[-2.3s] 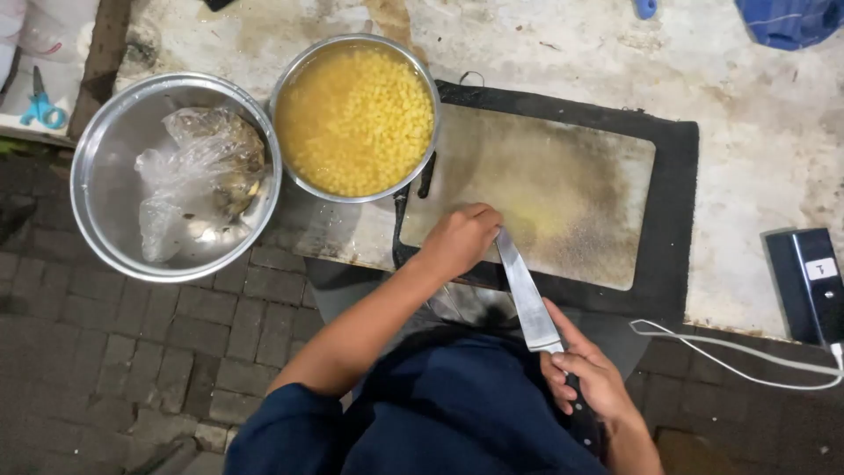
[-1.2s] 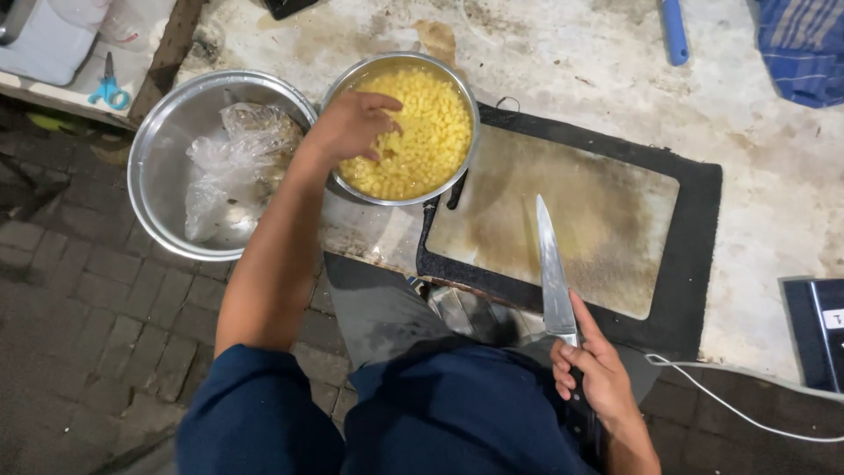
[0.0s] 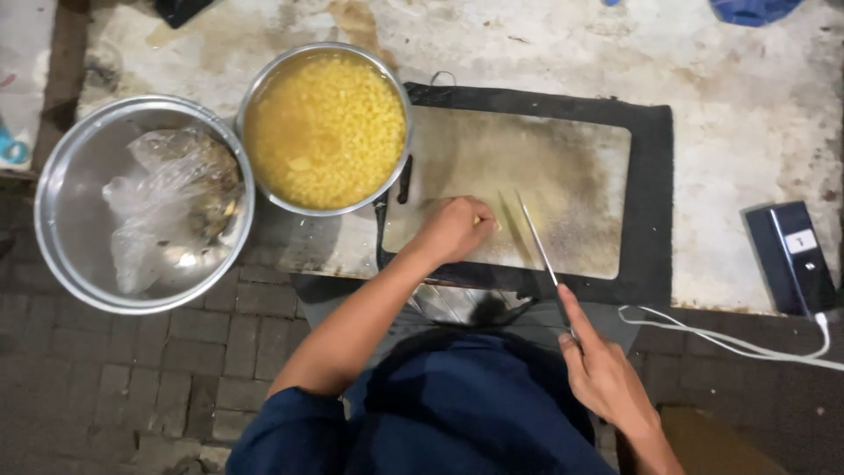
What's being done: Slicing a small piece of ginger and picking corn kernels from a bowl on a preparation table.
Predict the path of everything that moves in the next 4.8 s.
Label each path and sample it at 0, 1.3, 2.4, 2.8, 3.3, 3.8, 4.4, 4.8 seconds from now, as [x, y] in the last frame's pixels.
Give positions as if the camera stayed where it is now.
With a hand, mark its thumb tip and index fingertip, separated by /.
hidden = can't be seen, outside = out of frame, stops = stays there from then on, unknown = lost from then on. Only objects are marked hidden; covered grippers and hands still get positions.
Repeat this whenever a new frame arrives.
chef's knife with black handle: [558, 288] [537, 299] [564, 295] [566, 286] [576, 283] [574, 300] [534, 293] [458, 269]
small yellow ginger piece: [492, 224] [497, 222] [505, 219] [505, 219] [508, 224] [508, 216] [491, 197] hidden
left hand: [492, 220]/[489, 230] [484, 229]/[487, 227] [496, 223]/[501, 209] [495, 218]/[498, 218] [493, 222]/[499, 207] [505, 223]/[499, 207] [489, 206]/[488, 211] [338, 126]/[332, 122]
right hand: [564, 340]/[563, 284] [553, 345]/[546, 290] [588, 341]/[575, 291] [595, 331]/[574, 281] [593, 306]/[579, 259] [587, 318]/[579, 272] [543, 316]/[542, 263] [474, 288]/[448, 234]

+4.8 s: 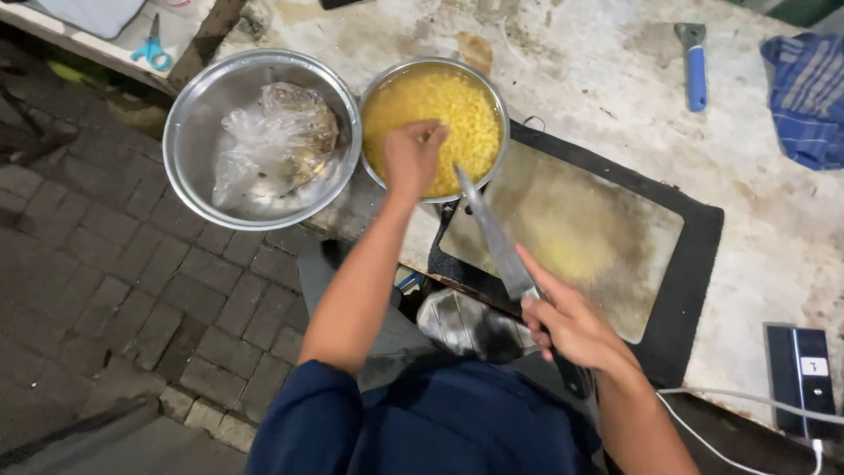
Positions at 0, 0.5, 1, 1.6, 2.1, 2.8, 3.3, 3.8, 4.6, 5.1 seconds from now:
chef's knife with black handle: [518, 281] [600, 326] [591, 333] [570, 334] [572, 332] [568, 325] [565, 327] [597, 353] [572, 342] [566, 339]
small yellow ginger piece: hidden [482, 172] [551, 263] hidden hidden [546, 257] [548, 255] [544, 264] stops
left hand: [448, 131]/[443, 127] [467, 182]/[495, 169] [557, 275]/[554, 260] [541, 266]/[547, 263] [537, 267]/[543, 265] [538, 266]/[541, 262] [541, 263]/[540, 263] [538, 268]/[544, 263] [534, 270]/[534, 257] [536, 271]/[536, 259]
right hand: [528, 301]/[517, 249] [596, 359]/[614, 315] [597, 376]/[603, 329] [576, 385]/[577, 332] [580, 383]/[580, 331] [577, 369]/[573, 320] [573, 371]/[569, 323] [598, 388]/[603, 340] [575, 382]/[577, 334] [571, 381]/[573, 333]

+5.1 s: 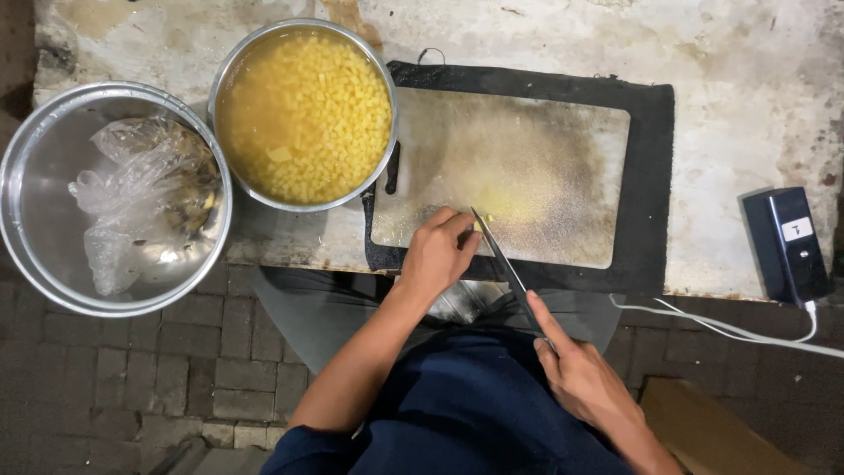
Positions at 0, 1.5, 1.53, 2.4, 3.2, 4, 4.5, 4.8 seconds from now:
chef's knife with black handle: [525, 300] [471, 267] [478, 274] [563, 288] [535, 269] [545, 286] [575, 300] [546, 290]
small yellow ginger piece: [280, 154] hidden hidden hidden [499, 226] [504, 214] [508, 226] [501, 227]
left hand: [477, 234]/[474, 219] [311, 142]/[319, 121] [295, 144]/[310, 125] [451, 218]/[470, 204] [487, 230]/[498, 224] [494, 229]/[494, 226] [499, 233]/[507, 216] [499, 237]/[495, 221]
right hand: [539, 344]/[532, 289] [491, 291]/[469, 238] [494, 296]/[475, 241] [569, 317]/[563, 259] [554, 318]/[541, 262] [556, 315]/[539, 263] [581, 325]/[576, 269] [559, 333]/[548, 278]

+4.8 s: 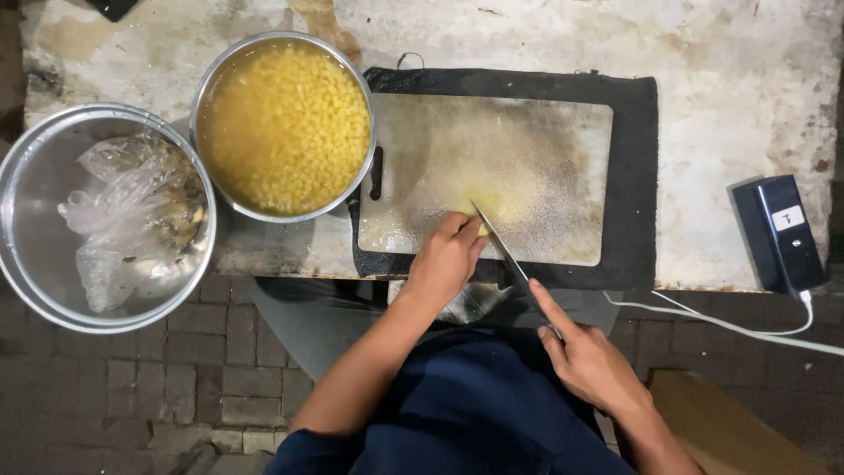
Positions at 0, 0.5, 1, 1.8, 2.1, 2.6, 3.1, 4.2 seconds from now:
chef's knife with black handle: [530, 290] [524, 286] [521, 293] [514, 302] [457, 272] [503, 294] [522, 295] [529, 298]
small yellow ginger piece: [483, 230] [477, 234] [479, 225] [470, 215] [391, 181] hidden hidden hidden
left hand: [483, 238]/[478, 223] [476, 240]/[476, 233] [472, 242]/[473, 234] [473, 233]/[481, 220] [390, 193]/[389, 176] [288, 144]/[258, 137] [348, 231]/[351, 222] [241, 153]/[248, 159]
right hand: [544, 332]/[533, 277] [540, 332]/[528, 277] [536, 331]/[521, 277] [521, 325]/[514, 273] [465, 295]/[446, 232] [512, 320]/[504, 260] [526, 317]/[521, 258] [535, 323]/[529, 263]

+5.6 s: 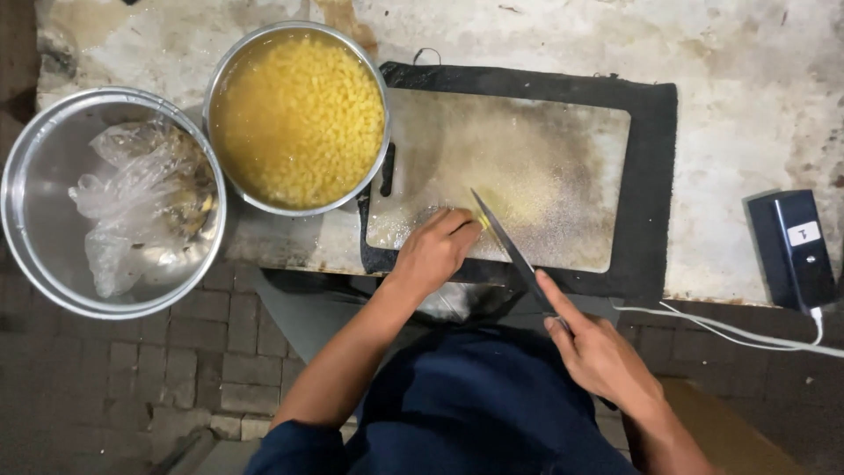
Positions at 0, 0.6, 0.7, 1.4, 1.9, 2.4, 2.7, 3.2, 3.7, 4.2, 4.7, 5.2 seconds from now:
chef's knife with black handle: [538, 285] [563, 302] [560, 303] [539, 289] [538, 294] [562, 314] [538, 316] [462, 280] [528, 305] stops
left hand: [468, 231]/[477, 228] [477, 226]/[492, 216] [484, 229]/[487, 220] [482, 232]/[483, 225] [483, 233]/[484, 229] [477, 238]/[485, 221] [487, 234]/[495, 223] [360, 177]/[366, 170] [340, 97]/[298, 62] [321, 110]/[286, 71] [277, 149]/[306, 79] [307, 127]/[314, 107]
right hand: [550, 323]/[539, 269] [569, 333]/[566, 275] [568, 334]/[564, 277] [557, 339]/[545, 284] [555, 338]/[543, 285] [571, 339]/[563, 282] [545, 339]/[542, 283] [478, 303]/[459, 251] [532, 330]/[535, 271] [532, 325]/[532, 269] stops

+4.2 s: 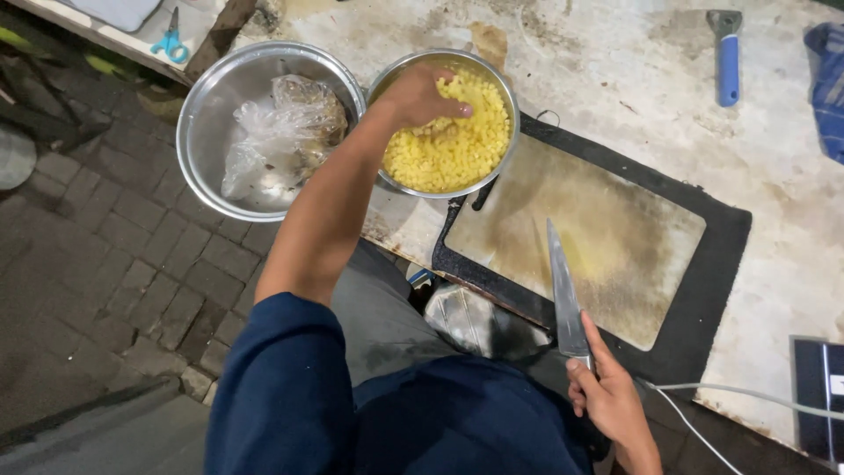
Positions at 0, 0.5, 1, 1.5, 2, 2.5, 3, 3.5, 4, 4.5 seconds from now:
chef's knife with black handle: [571, 338] [573, 336] [571, 338] [571, 337] [581, 335] [592, 323] [578, 325] [585, 325] [572, 314] [579, 323]
left hand: [472, 112]/[451, 78] [427, 127]/[468, 88] [434, 129]/[444, 117] [430, 120]/[441, 107] [435, 114]/[440, 125] [554, 261]/[551, 259] [541, 260]/[549, 262] stops
right hand: [572, 360]/[586, 312] [573, 359]/[587, 309] [570, 359]/[583, 310] [572, 361]/[582, 311] [581, 356]/[594, 310] [590, 360]/[601, 314] [582, 369]/[585, 318] [585, 352]/[583, 300] [576, 360]/[579, 307] [583, 363]/[585, 309]

